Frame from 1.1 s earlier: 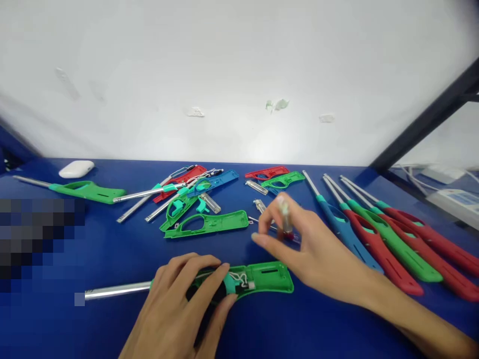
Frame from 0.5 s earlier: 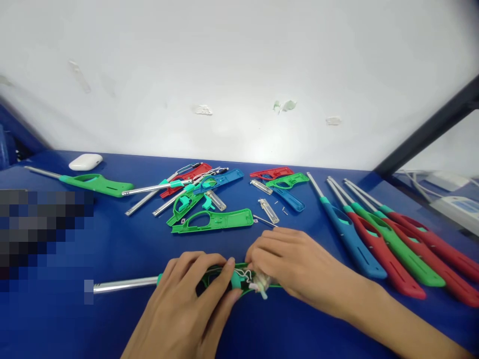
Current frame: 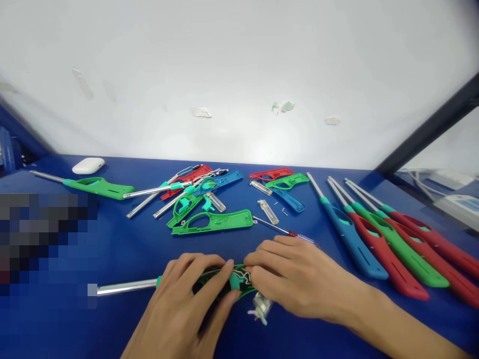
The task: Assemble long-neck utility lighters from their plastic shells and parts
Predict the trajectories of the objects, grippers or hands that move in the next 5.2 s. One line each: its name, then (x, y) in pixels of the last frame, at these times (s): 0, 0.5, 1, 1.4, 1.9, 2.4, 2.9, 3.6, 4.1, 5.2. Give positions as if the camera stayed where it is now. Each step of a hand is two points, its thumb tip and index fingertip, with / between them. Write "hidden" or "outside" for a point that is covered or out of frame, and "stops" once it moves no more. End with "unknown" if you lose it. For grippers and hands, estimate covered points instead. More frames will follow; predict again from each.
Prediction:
clear plastic fuel tank: (262, 304) (264, 311) (268, 304) (268, 251) (254, 261) (250, 264) stops
open green lighter body with metal neck: (225, 280) (223, 279) (221, 285) (220, 285) (218, 286) (219, 287) stops
left hand: (227, 284)/(238, 270) (226, 282)/(234, 265) (218, 271)/(231, 267) (216, 274)/(229, 271) (212, 272)/(231, 263) (214, 271)/(232, 266) (214, 273)/(231, 270) (214, 273)/(230, 267) (215, 275)/(231, 269) (209, 280)/(231, 280)
right hand: (252, 266)/(261, 285) (251, 271)/(260, 289) (251, 267)/(256, 291) (262, 263)/(270, 265) (248, 254)/(264, 274) (244, 258)/(258, 273) (244, 260)/(258, 272) (245, 257)/(261, 271) (244, 259)/(259, 272) (245, 258)/(263, 277)

